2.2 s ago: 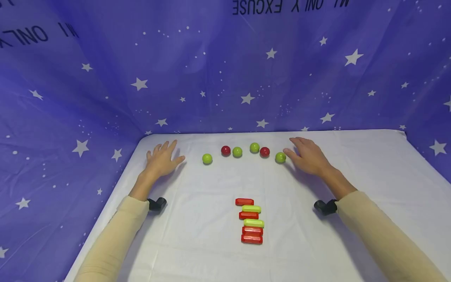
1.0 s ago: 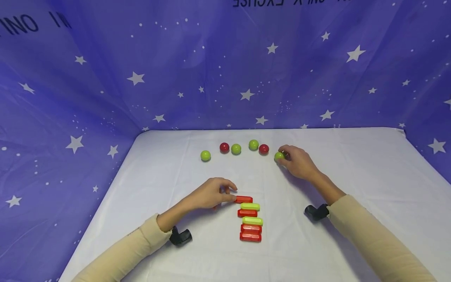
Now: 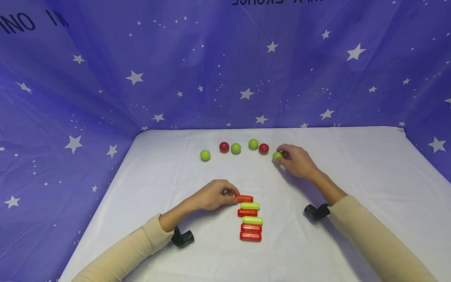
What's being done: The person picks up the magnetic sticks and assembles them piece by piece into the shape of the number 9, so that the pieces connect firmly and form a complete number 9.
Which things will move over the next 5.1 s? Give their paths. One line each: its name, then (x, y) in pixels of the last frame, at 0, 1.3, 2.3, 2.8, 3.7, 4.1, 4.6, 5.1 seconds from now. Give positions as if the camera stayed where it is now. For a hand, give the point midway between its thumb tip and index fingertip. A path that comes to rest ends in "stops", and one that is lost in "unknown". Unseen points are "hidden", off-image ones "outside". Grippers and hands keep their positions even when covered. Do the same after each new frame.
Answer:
green magnetic ball: (277, 157) (265, 180) stops
red magnetic stick: (244, 199) (243, 199) (243, 191) (245, 185) (250, 181) stops
left hand: (237, 201) (238, 201) (239, 194) (241, 188) (246, 183) (245, 182) (245, 181) (241, 180)
right hand: (276, 156) (264, 181) stops

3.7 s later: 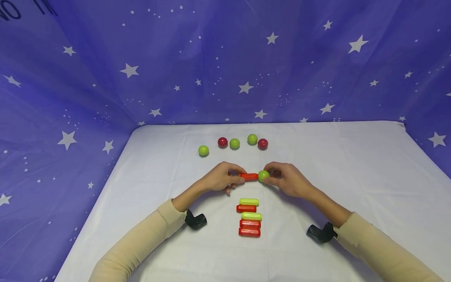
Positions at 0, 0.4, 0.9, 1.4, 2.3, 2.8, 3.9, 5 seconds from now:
green magnetic ball: (204, 150) (204, 150) (204, 150) (204, 150) (204, 150) (203, 148) (204, 151) (225, 168)
left hand: (245, 179) (244, 178) (244, 178) (240, 176) (214, 152) (203, 147) (205, 150) (225, 168)

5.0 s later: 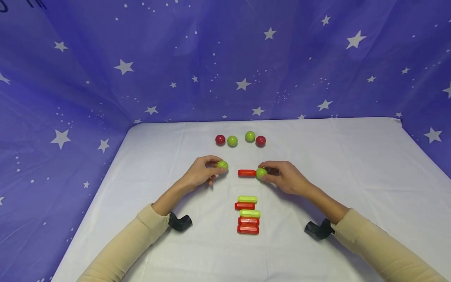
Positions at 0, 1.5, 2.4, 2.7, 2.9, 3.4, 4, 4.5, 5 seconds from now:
green magnetic ball: (223, 166) (230, 171) stops
yellow-green magnetic stick: (247, 199) (247, 199) (247, 199) (247, 199) (247, 199) (247, 199) (247, 199) (248, 199) (231, 195)
left hand: (223, 166) (231, 172) (233, 171) (233, 171) (233, 171) (232, 171) (244, 190) (247, 197) (230, 194)

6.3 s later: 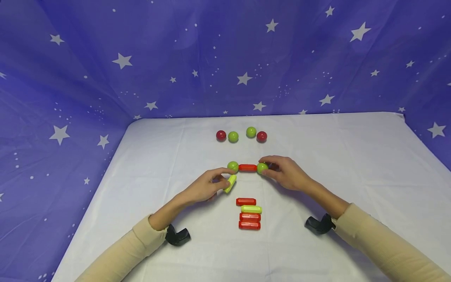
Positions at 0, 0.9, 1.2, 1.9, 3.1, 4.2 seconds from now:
left hand: (231, 180) (230, 179) (230, 179) (230, 177) (230, 178) (208, 151)

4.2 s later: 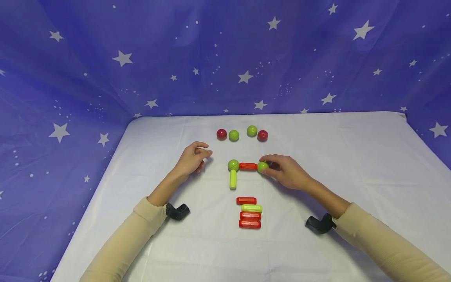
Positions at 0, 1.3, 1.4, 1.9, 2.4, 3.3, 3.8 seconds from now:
dark red magnetic ball: (221, 134) (222, 134) (222, 134) (221, 135) (220, 134) (225, 151) (226, 161)
left hand: (208, 150) (223, 132) (223, 133) (222, 134) (221, 134) (225, 150) (227, 160)

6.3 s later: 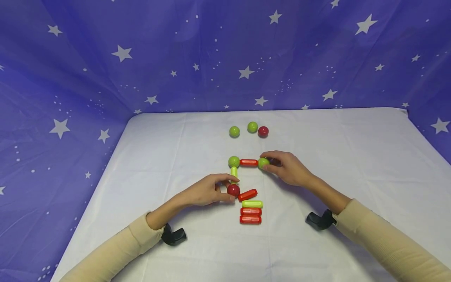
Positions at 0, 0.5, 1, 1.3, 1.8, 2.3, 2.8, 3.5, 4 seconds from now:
right hand: (261, 164) (261, 164) (261, 164) (261, 164) (261, 164) (261, 164) (261, 169) (249, 194) (250, 195)

